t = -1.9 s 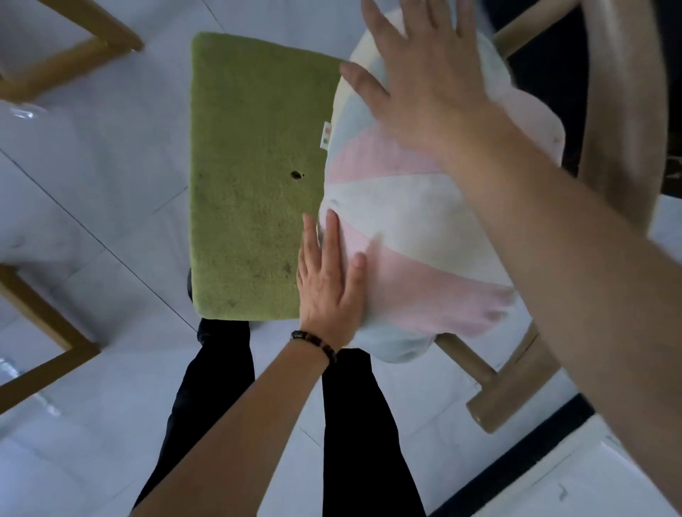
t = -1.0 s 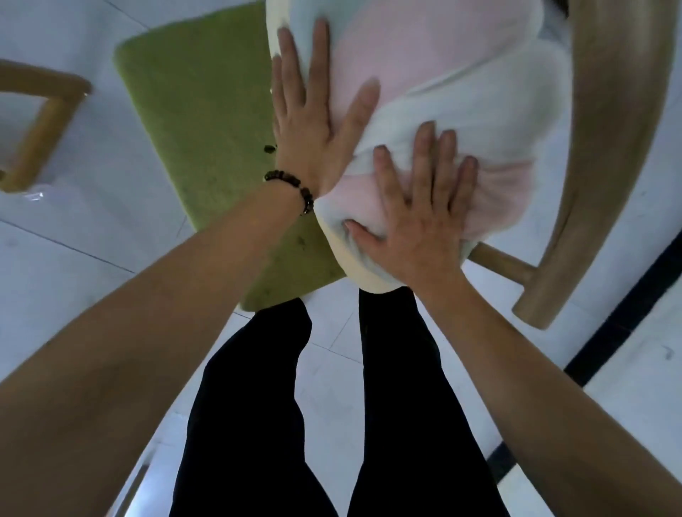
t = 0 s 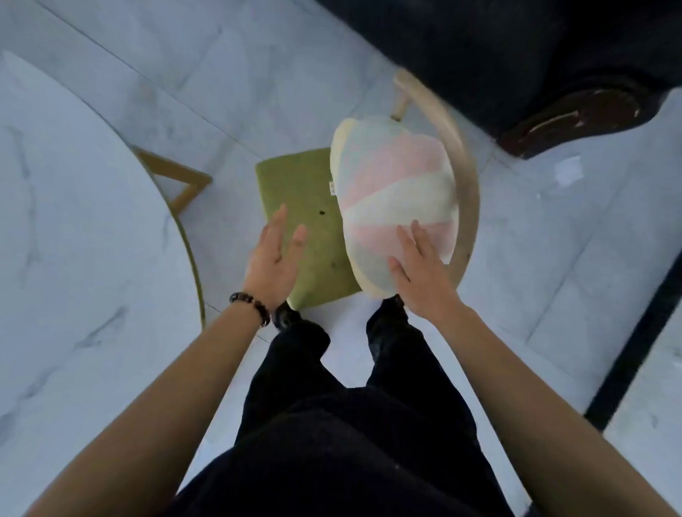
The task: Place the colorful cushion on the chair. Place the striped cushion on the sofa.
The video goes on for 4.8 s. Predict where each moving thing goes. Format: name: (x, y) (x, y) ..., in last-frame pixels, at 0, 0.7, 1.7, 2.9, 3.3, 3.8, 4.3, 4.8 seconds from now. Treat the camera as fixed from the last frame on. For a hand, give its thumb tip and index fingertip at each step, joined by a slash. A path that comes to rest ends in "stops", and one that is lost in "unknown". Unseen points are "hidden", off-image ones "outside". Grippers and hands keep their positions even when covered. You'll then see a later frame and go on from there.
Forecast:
left hand: (301, 226)/(282, 205) outside outside unknown
right hand: (394, 257)/(401, 226) (489, 294)/(415, 203) outside unknown

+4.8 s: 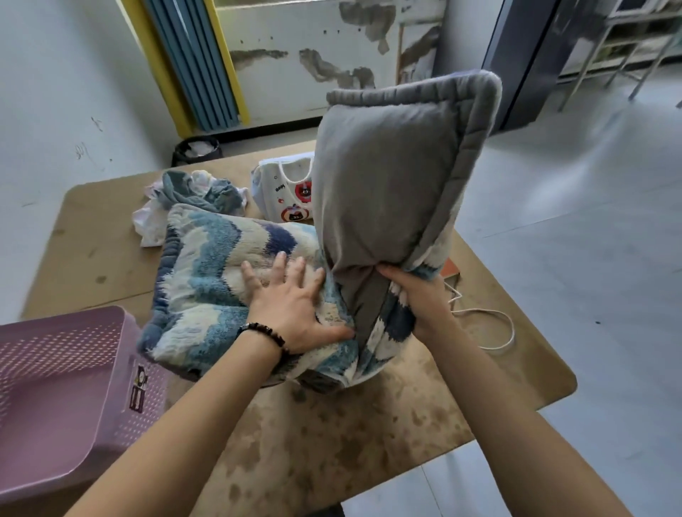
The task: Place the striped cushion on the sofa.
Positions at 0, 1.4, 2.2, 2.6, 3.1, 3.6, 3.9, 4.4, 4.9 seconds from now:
wavy striped cushion with gray back: (394, 203) (483, 209) (434, 209) (416, 222) (474, 240) (495, 282) (495, 262) (573, 264) (625, 306)
wavy striped cushion with gray back: (245, 293) (334, 354) (264, 348) (184, 338) (202, 325) (209, 321) (208, 319) (261, 294) (255, 309)
black perforated basket with white rim: (357, 381) (357, 381) (409, 391) (329, 401) (367, 408) (373, 425) (381, 403) (388, 362) (385, 280)
left hand: (356, 327)/(322, 264) (422, 394)/(431, 428) (331, 395)/(342, 388) (251, 387)/(255, 406) (306, 389)/(318, 409) (368, 427)/(337, 403) (375, 404)/(339, 399) (369, 398)/(331, 391) (355, 392)/(338, 392)
right hand: (374, 271)/(387, 257) (448, 270)/(444, 269) (404, 300)/(411, 279) (355, 310)/(365, 302) (337, 344)/(371, 298) (401, 336)/(421, 317) (408, 322)/(428, 322) (576, 252)/(564, 245) (607, 331)/(642, 373)

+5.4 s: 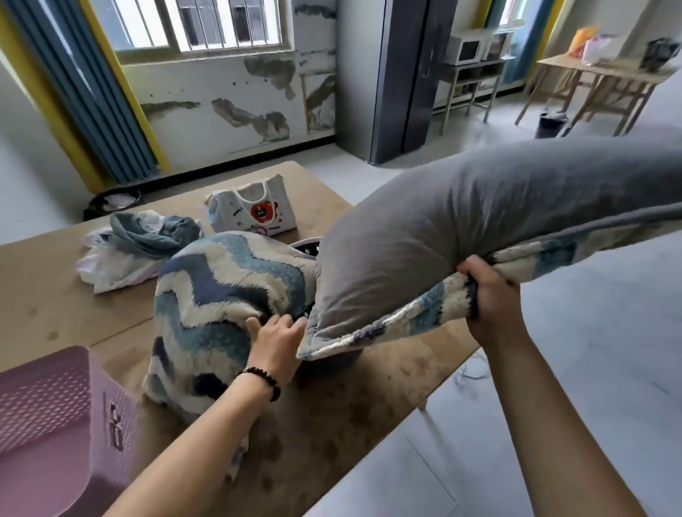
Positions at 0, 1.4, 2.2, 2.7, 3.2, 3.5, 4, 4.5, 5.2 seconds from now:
wavy striped cushion with gray back: (480, 229) (504, 323) (486, 271) (421, 311) (596, 272) outside hidden hidden hidden
wavy striped cushion with gray back: (224, 314) (205, 341) (190, 354) (80, 376) (95, 373) (252, 360) hidden hidden hidden
left hand: (291, 348)/(297, 345) (252, 318)/(258, 267) (301, 396)/(298, 378) (219, 431)/(221, 396) (296, 371)/(289, 346) (579, 346)/(575, 327) unknown
right hand: (454, 266)/(489, 273) (487, 349)/(512, 333) (442, 318)/(473, 303) (380, 342)/(395, 339) (587, 320)/(649, 336) outside unknown

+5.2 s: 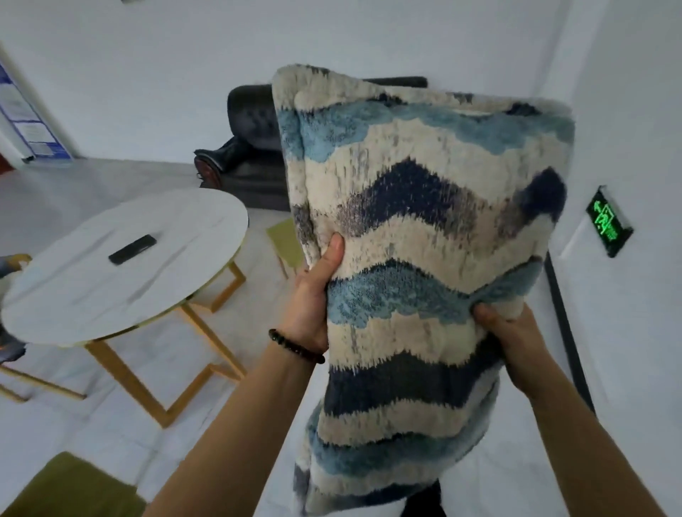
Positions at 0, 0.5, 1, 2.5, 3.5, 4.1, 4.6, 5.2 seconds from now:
wavy striped cushion with gray back: (416, 282) (406, 133) (396, 82) (266, 76) (249, 121) (268, 152) (265, 145) (261, 135)
left hand: (351, 243)/(361, 236) (366, 127)/(353, 147) (370, 81)/(369, 87) (247, 71)/(249, 78) (238, 124)/(235, 114) (263, 150)/(262, 143) (259, 134)/(260, 137) (255, 127)/(253, 127)
right hand: (462, 310)/(472, 279) (436, 138)/(446, 137) (414, 88)/(428, 80) (281, 74)/(285, 78) (251, 123)/(252, 123) (272, 150)/(278, 143) (276, 139)/(284, 141) (275, 133)/(278, 128)

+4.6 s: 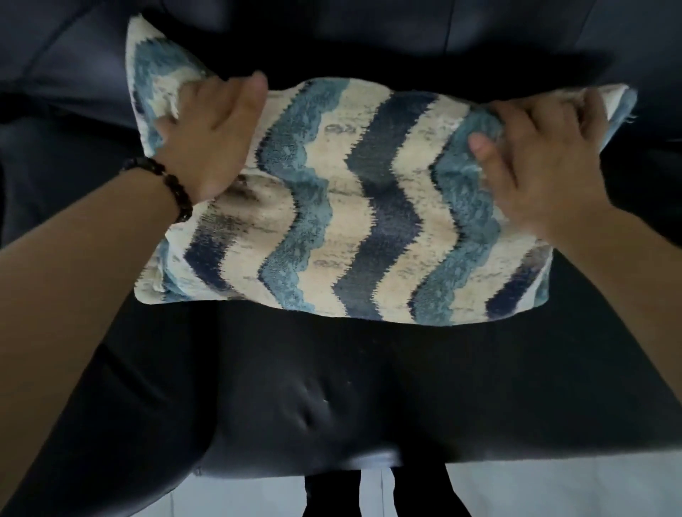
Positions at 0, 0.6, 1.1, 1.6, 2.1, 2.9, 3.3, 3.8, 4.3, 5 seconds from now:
wavy striped cushion with gray back: (368, 197) (345, 146) (353, 138) (357, 121) (362, 118) (376, 100) (356, 131) (377, 143) (362, 118) (365, 157)
left hand: (263, 82)/(252, 84) (225, 54)/(159, 6) (210, 175)/(190, 183) (195, 179)/(196, 170) (182, 169)/(125, 154) (297, 58)/outside (188, 223)/(142, 230) (231, 194)/(191, 207) (290, 91)/(216, 8) (260, 201)/(196, 197)
right hand: (475, 138)/(506, 107) (499, 97)/(520, 9) (473, 172)/(539, 149) (553, 154)/(582, 148) (551, 162)/(613, 130) (612, 70)/outside (298, 240)/(274, 201) (480, 214)/(522, 151) (416, 108)/(451, 17) (470, 190)/(545, 150)

